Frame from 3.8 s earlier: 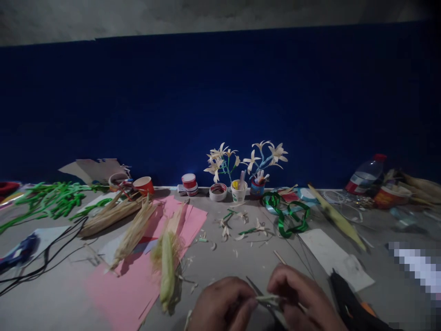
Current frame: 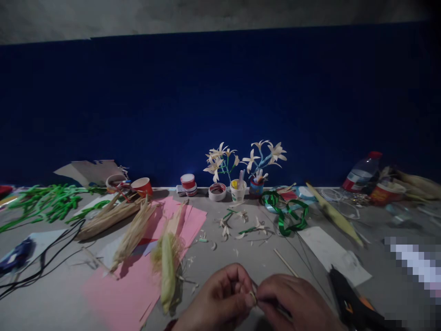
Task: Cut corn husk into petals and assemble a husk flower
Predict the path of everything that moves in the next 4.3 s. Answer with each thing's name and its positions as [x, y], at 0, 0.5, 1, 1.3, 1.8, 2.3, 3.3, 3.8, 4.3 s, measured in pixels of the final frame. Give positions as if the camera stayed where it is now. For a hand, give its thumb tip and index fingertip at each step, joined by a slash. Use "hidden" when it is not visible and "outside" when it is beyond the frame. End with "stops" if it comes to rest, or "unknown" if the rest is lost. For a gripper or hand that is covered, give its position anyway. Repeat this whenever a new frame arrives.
thin pale corn husk strip: [254, 294] [252, 284] [254, 286] [254, 286] [253, 285] [257, 290] [267, 294] [262, 274] [264, 303]
left hand: [257, 300]/[247, 296] [252, 281]/[244, 288] [252, 290]/[250, 310] [252, 286]/[250, 306] [251, 283]/[249, 302] [252, 283]/[249, 298] [246, 284]/[244, 298] [250, 292]/[253, 303] unknown
right hand: [263, 299]/[261, 309] [265, 294]/[255, 300] [268, 290]/[258, 297] [266, 290]/[260, 295] [263, 291]/[261, 301] [263, 287]/[265, 299] [274, 276]/[267, 273] [268, 273]/[275, 296] [264, 272]/[268, 291]

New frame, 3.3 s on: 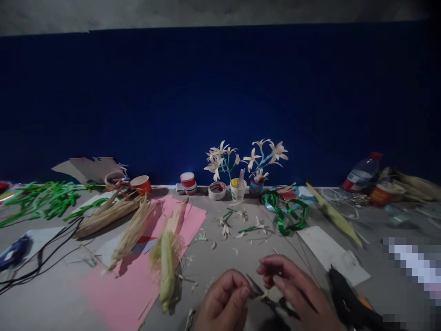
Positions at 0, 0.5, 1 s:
thin pale corn husk strip: [267, 294] [263, 274] [264, 303]
left hand: [247, 284]/[245, 298] [250, 291]/[254, 302] unknown
right hand: [275, 275]/[267, 272] [269, 273]/[275, 296] [264, 272]/[269, 291]

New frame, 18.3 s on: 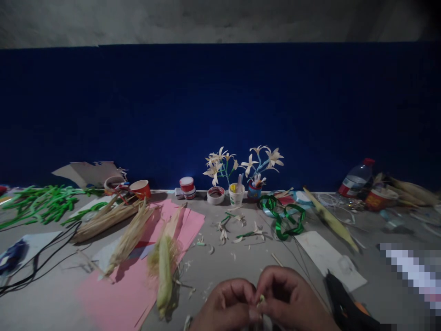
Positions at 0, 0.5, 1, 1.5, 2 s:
thin pale corn husk strip: [262, 300] [259, 283] [262, 285] [259, 282] [262, 286]
left hand: [260, 315]/[255, 314] [244, 289]/[255, 294] [246, 293]/[255, 304] [244, 288]/[254, 301] [258, 298]/[258, 305]
right hand: [255, 305]/[259, 304] [256, 284]/[259, 290] [258, 287]/[263, 292] [259, 283]/[260, 293] [261, 287]/[263, 295]

